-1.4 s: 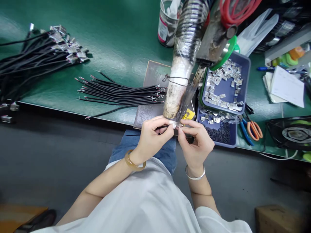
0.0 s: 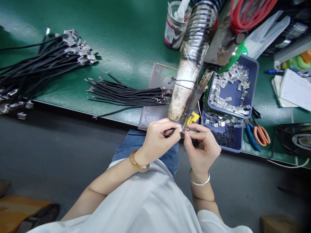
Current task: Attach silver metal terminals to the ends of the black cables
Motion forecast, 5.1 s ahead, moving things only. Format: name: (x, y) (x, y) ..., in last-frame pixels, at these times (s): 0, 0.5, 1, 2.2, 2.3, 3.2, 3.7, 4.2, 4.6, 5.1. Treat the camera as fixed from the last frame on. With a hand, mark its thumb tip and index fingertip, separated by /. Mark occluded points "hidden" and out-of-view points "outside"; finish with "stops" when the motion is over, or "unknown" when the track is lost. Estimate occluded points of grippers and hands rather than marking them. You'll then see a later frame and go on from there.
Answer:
black cable: (160, 133) (154, 136) (152, 137) (165, 141) (166, 151) (162, 137) (162, 139) (152, 144) (151, 144) (155, 144)
silver metal terminal: (185, 129) (183, 131) (183, 129) (186, 141) (187, 160) (186, 138) (187, 133) (186, 134) (186, 135) (189, 140)
thin silver solder wire: hidden hidden hidden (199, 114) (227, 122) (221, 112) (205, 111) hidden hidden hidden
left hand: (178, 129)/(182, 131) (177, 131)/(177, 134) (177, 130)/(179, 131) (183, 141)/(181, 145) (184, 155)/(181, 161) (183, 141)/(180, 141) (181, 136)/(176, 139) (179, 141)/(177, 142) (178, 141)/(176, 144) (181, 145)/(182, 147)
right hand: (185, 134)/(186, 137) (184, 136)/(184, 138) (183, 132)/(182, 135) (194, 145)/(192, 146) (238, 157)/(228, 156) (209, 128)/(208, 129) (207, 142)/(209, 144) (188, 137)/(183, 139) (186, 137)/(183, 141) (191, 138)/(189, 137)

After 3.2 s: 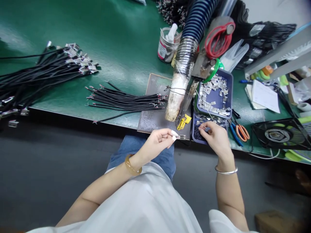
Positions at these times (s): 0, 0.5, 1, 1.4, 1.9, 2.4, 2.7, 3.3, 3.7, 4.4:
black cable: (161, 137) (161, 138) (152, 144) (151, 144) (155, 144) (154, 137) (156, 136) (154, 136) stops
silver metal terminal: (182, 137) (182, 132) (181, 133) (181, 134) (184, 138) (180, 132) (180, 131) (179, 131) stops
thin silver solder wire: (209, 114) (196, 113) hidden hidden hidden (194, 113) hidden hidden hidden hidden
left hand: (179, 139)/(177, 140) (177, 135)/(174, 138) (176, 139)/(174, 141) (175, 140)/(174, 142) (178, 142)/(179, 144) (176, 132)/(175, 136) (176, 131)/(176, 135) (175, 131)/(175, 135) (173, 130)/(176, 132) (173, 130)/(176, 132)
right hand: (200, 128)/(200, 130) (199, 138)/(201, 140) (183, 135)/(180, 138) (182, 136)/(179, 140) (186, 136)/(184, 135) (194, 137)/(197, 136) (184, 136)/(186, 129) (184, 137)/(185, 138) (181, 135)/(182, 136) (181, 135)/(182, 137)

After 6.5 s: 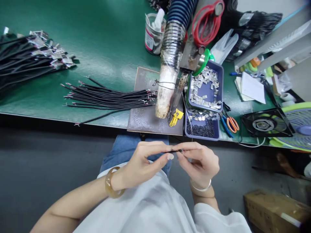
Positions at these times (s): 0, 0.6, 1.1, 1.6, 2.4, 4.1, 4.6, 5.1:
black cable: (168, 152) (143, 134) (148, 135) (152, 137) (153, 137) (152, 147) (144, 140) (150, 135)
silver metal terminal: hidden hidden hidden hidden hidden hidden (205, 96) (167, 130)
left hand: (170, 153)/(176, 153) (160, 134)/(159, 134) (166, 133)/(166, 134) (171, 134)/(170, 137) (170, 140)/(170, 141) (167, 146)/(172, 145) (161, 139)/(161, 140) (166, 134)/(168, 136)
right hand: (178, 154)/(183, 160) (197, 121)/(198, 124) (202, 123)/(205, 129) (178, 135)/(178, 136) (181, 135)/(182, 136) (205, 93)/(207, 94) (203, 96)/(207, 97) (174, 135)/(172, 135)

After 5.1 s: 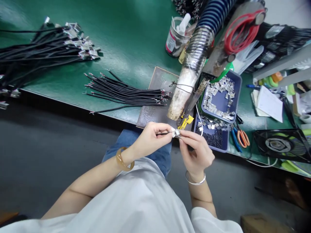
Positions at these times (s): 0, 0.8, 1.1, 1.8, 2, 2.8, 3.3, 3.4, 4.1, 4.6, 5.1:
black cable: (158, 135) (160, 128) (160, 128) (160, 128) (160, 130) (160, 129) (161, 132) (161, 133) (160, 128) stops
silver metal terminal: (177, 133) (182, 126) (183, 125) (183, 124) (182, 126) (181, 126) (182, 130) (182, 131) (179, 127) (182, 132) (178, 129)
left hand: (175, 136)/(176, 139) (178, 130)/(178, 132) (178, 128)/(178, 131) (175, 128)/(179, 131) (174, 129)/(177, 133) (175, 128)/(179, 131) (178, 133)/(178, 134) (178, 133)/(177, 136) (174, 127)/(177, 130) (176, 132)/(178, 136) (176, 130)/(177, 132)
right hand: (183, 139)/(182, 139) (181, 132)/(182, 134) (181, 132)/(181, 133) (180, 131)/(180, 132) (178, 133)/(179, 136) (180, 132)/(180, 131) (183, 134)/(183, 135) (184, 134)/(184, 135) (180, 130)/(179, 130) (184, 136)/(185, 137) (182, 130)/(183, 132)

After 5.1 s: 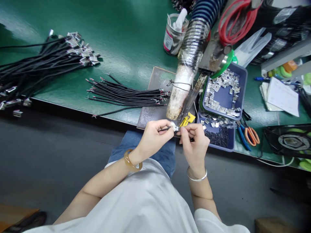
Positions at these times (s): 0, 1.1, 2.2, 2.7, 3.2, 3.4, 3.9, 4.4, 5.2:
black cable: (160, 130) (159, 139) (160, 128) (161, 129) (161, 129) (162, 129) (160, 132) (41, 44) hidden
thin silver solder wire: (196, 113) (198, 116) (199, 115) (199, 114) (198, 114) (198, 115) (197, 115) (205, 118) hidden
left hand: (176, 129)/(177, 132) (176, 138)/(175, 142) (175, 127)/(177, 131) (174, 127)/(178, 130) (174, 128)/(176, 131) (175, 127)/(178, 130) (171, 132)/(174, 135) (68, 50)/(66, 44) (139, 104)/(145, 109)
right hand: (182, 129)/(184, 132) (180, 139)/(178, 138) (180, 133)/(180, 134) (180, 134)/(180, 137) (181, 135)/(181, 136) (181, 136)/(182, 138) (190, 140)/(190, 140) (206, 131)/(211, 135) (200, 133)/(211, 131)

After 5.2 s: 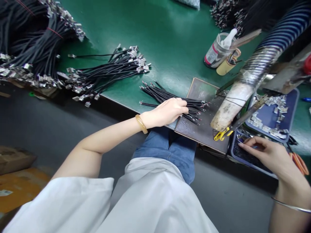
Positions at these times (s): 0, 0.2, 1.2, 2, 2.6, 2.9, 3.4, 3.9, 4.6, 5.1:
black cable: (170, 105) (171, 108) (180, 158) (191, 145) (198, 147) (200, 147) (199, 146) (196, 145) (199, 139) (200, 139)
thin silver solder wire: hidden hidden (246, 133) (232, 136) (233, 136) (233, 136) (234, 136) (232, 138) (231, 122) (230, 123)
left hand: (181, 110)/(183, 115) (179, 107)/(181, 112) (211, 135)/(211, 134) (217, 144)/(214, 148) (230, 150)/(216, 151) (232, 152)/(215, 157) (226, 147)/(220, 149) (217, 148)/(213, 150) (217, 138)/(215, 143) (217, 138)/(217, 144)
right hand: (234, 148)/(247, 148) (235, 147)/(246, 149) (254, 144)/(262, 147) (230, 149)/(232, 148) (219, 148)/(219, 147) (221, 149)/(220, 149) (235, 153)/(235, 149) (226, 152)/(230, 152) (218, 145)/(221, 146) (215, 146)/(220, 147)

